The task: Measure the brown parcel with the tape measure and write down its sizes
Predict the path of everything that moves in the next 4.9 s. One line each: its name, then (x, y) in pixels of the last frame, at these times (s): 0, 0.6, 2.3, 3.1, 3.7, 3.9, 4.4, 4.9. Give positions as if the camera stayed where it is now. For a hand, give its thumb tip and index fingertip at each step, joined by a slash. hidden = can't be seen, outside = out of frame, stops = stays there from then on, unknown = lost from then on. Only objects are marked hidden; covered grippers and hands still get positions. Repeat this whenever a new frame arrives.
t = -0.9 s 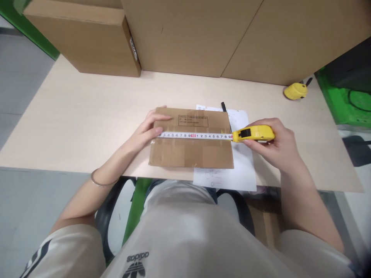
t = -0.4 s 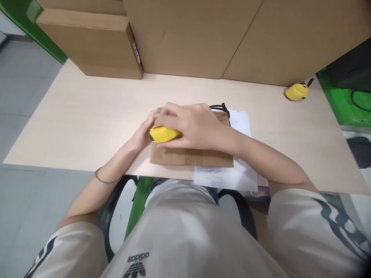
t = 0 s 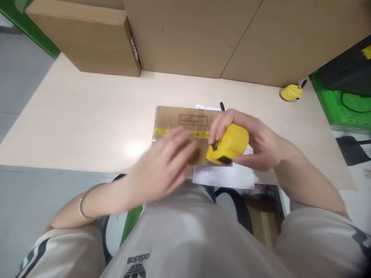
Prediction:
small brown parcel with yellow tape: (190, 134) (192, 137) (213, 126) (205, 132) (208, 125) (208, 127) (198, 132) (195, 133)
yellow tape measure: (228, 144) (216, 113) (335, 114) (212, 106) (288, 119) (254, 105) (196, 71) (189, 119)
left hand: (184, 161)/(194, 142) (198, 181)/(211, 166) (164, 124)/(166, 95) (165, 158)/(165, 112) (166, 159)/(165, 113) (166, 158)/(161, 111) (163, 115)/(162, 98) unknown
right hand: (224, 163)/(218, 143) (205, 127)/(207, 109) outside/(306, 108) (199, 114)/(216, 110) (283, 123)/(283, 117) (243, 112)/(257, 109) (181, 98)/(182, 65) (180, 115)/(182, 106)

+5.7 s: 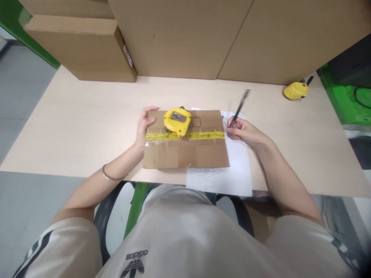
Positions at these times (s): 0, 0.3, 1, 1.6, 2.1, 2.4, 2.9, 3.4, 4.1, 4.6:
black pen: (239, 110) (252, 123) (249, 126) (247, 118) (243, 117) (240, 113) (240, 116) (242, 115) (242, 118) (221, 116)
left hand: (153, 115)/(156, 110) (153, 110)/(161, 106) (153, 111)/(158, 113) (150, 108)/(158, 112) (152, 108)/(158, 113) (152, 108)/(158, 113) (152, 109)/(158, 114) (151, 107)/(158, 113) (151, 107)/(158, 113) (151, 111)/(152, 99)
right hand: (223, 126)/(231, 127) (217, 132)/(227, 130) (214, 128)/(224, 128) (215, 130)/(223, 131) (217, 131)/(225, 130) (216, 130)/(224, 130) (215, 131)/(223, 130) (213, 131)/(223, 130) (211, 130)/(220, 130) (220, 126)/(232, 132)

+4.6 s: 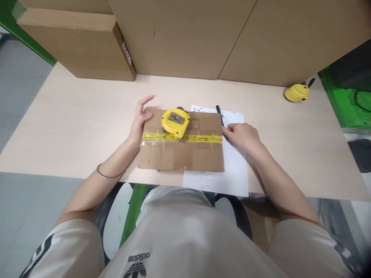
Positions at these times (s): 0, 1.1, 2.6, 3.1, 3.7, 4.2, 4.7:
small brown parcel with yellow tape: (182, 141) (184, 145) (182, 148) (181, 141) (183, 142) (181, 141) (185, 143)
yellow tape measure: (176, 122) (180, 132) (146, 133) (206, 163) (203, 97) (205, 168) (235, 134)
black pen: (221, 118) (213, 110) stops
left hand: (150, 112)/(152, 100) (131, 114)/(161, 120) (127, 114)/(159, 117) (181, 193)/(182, 168) (184, 193)/(201, 172) (181, 192)/(187, 165) unknown
right hand: (219, 128)/(232, 135) (173, 145)/(169, 123) (152, 135)/(134, 133) (211, 167)/(199, 173) (201, 103)/(196, 99) (214, 168)/(199, 167) (233, 128)/(234, 140)

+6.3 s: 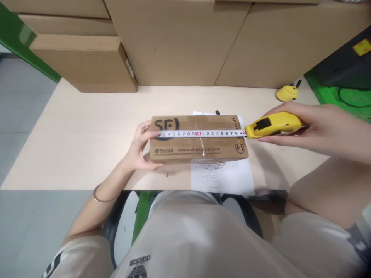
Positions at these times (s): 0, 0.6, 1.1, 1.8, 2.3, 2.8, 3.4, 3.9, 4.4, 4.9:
small brown parcel with yellow tape: (198, 139) (190, 142) (185, 144) (183, 144) stops
yellow tape measure: (274, 125) (181, 84) (189, 127) stops
black pen: (217, 113) (217, 113) (217, 113) (254, 120) (248, 127) (248, 125) (247, 126) (243, 124) (244, 125) (239, 131)
right hand: (261, 140)/(261, 127) (171, 115)/(164, 73) (196, 114)/(198, 111) (224, 122)/(231, 125) (216, 134)/(226, 134) (215, 131)/(224, 134) (215, 130)/(224, 133) (217, 124)/(224, 127) (214, 131)/(224, 133) (213, 138)/(221, 138)

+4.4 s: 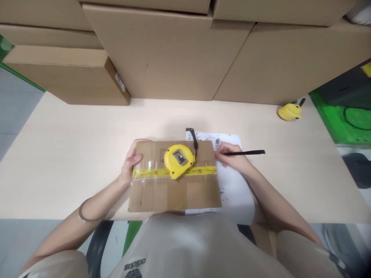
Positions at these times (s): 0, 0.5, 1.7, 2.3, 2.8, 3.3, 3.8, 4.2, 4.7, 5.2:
small brown parcel with yellow tape: (174, 175) (174, 175) (172, 177) (172, 177) (173, 175) (174, 179) (172, 193) (172, 184) (171, 183) (166, 204)
yellow tape measure: (179, 160) (179, 160) (179, 160) (179, 160) (179, 160) (179, 160) (148, 168) (192, 165) (234, 163) (157, 181)
black pen: (242, 153) (237, 159) (236, 163) (248, 150) (223, 143) (220, 168) stops
left hand: (142, 155)/(147, 145) (142, 154)/(148, 143) (142, 154)/(149, 144) (141, 155)/(149, 145) (140, 154)/(147, 144) (141, 154)/(146, 139) (116, 145)/(148, 148) (144, 162)/(151, 150) (145, 162)/(150, 151) (125, 160)/(144, 152)
right hand: (211, 154)/(221, 156) (209, 162)/(218, 161) (208, 165)/(214, 163) (215, 149)/(220, 152) (220, 151)/(230, 162) (192, 156)/(186, 134) (149, 182)/(143, 158) (185, 179)/(189, 157) (212, 173)/(223, 157) (150, 208)/(142, 164)

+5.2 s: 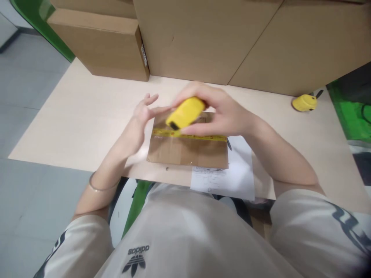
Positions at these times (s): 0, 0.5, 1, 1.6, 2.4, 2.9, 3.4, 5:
small brown parcel with yellow tape: (188, 141) (188, 135) (189, 137) (191, 136) (201, 119) (200, 130) (199, 131) hidden
yellow tape measure: (186, 114) (215, 154) (212, 95) (239, 134) (279, 119) (203, 77) (225, 113) (193, 127)
left hand: (152, 110)/(165, 112) (191, 175)/(195, 163) (199, 185)/(213, 162) (163, 137)/(158, 110) (160, 140)/(158, 95) (164, 158)/(146, 95) (163, 158)/(163, 112) unknown
right hand: (179, 132)/(169, 110) (204, 168)/(206, 153) (200, 90)/(207, 89) (236, 124)/(236, 129) (292, 85)/(274, 118) (237, 32)/(232, 71) (215, 116)/(233, 118) (196, 105)/(198, 99)

